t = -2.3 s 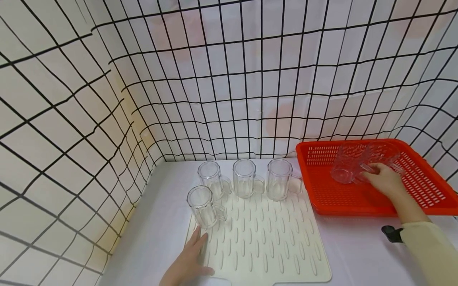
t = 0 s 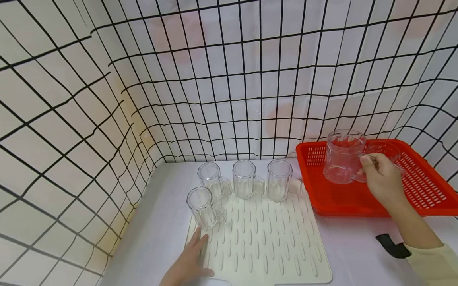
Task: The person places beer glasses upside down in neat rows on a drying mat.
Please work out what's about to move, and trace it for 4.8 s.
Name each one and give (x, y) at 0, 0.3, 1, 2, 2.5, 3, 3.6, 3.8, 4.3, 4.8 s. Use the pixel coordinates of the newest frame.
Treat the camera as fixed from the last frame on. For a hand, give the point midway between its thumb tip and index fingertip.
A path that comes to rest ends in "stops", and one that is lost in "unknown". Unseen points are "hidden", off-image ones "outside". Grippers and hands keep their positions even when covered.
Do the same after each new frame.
clear beer mug: (343, 157) (336, 157) (312, 172) (270, 200) (259, 206) (259, 208) (257, 216) (248, 225) (250, 244) (251, 247)
left hand: (215, 251) (215, 252) (215, 251) (215, 251) (213, 245) (229, 236) (251, 226) (252, 223) (251, 220) (254, 224)
right hand: (365, 159) (359, 161) (338, 179) (296, 207) (284, 213) (283, 213) (280, 223) (276, 233) (272, 253) (274, 257)

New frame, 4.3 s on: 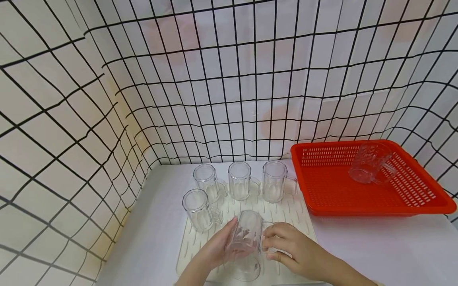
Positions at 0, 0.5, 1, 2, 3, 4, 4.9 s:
clear beer mug: (245, 245) (247, 248) (247, 241) (250, 242) (245, 219) (240, 208) (242, 207)
left hand: (247, 221) (249, 225) (242, 218) (250, 232) (246, 212) (242, 197) (239, 192)
right hand: (267, 253) (269, 257) (276, 235) (270, 235) (264, 220) (258, 207) (262, 202)

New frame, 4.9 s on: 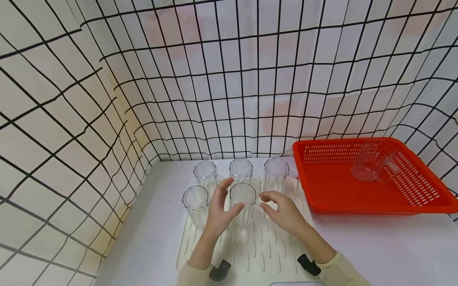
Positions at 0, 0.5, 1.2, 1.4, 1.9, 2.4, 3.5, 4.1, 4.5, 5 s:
left hand: (240, 190) (232, 212) (229, 243) (227, 250) stops
right hand: (263, 200) (278, 195) (318, 178) (333, 174) (385, 154) (397, 162) (392, 166) unknown

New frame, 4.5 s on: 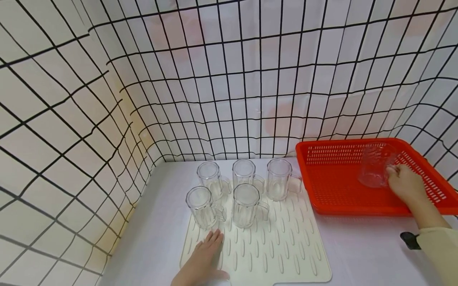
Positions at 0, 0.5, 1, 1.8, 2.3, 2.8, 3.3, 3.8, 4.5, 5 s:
clear beer mug: (376, 166) (376, 168) (362, 162) (337, 158) (313, 168) (292, 181) (277, 195) (269, 202) (266, 214) (255, 228)
right hand: (395, 168) (395, 168) (384, 165) (361, 164) (339, 176) (320, 187) (305, 202) (295, 210) (292, 224) (284, 239)

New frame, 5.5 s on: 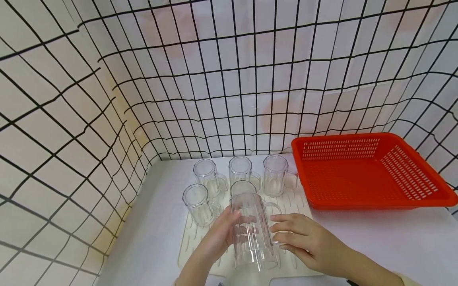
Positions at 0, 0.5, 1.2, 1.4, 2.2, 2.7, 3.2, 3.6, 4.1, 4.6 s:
clear beer mug: (253, 232) (253, 233) (262, 230) (262, 229) (274, 236) (280, 230) (281, 212) (280, 208) (280, 205) (282, 202)
left hand: (247, 207) (249, 209) (259, 212) (261, 217) (275, 229) (281, 224) (278, 207) (277, 202) (280, 199) (281, 196)
right hand: (279, 243) (285, 238) (297, 223) (297, 223) (299, 233) (305, 229) (305, 217) (303, 211) (304, 209) (303, 205)

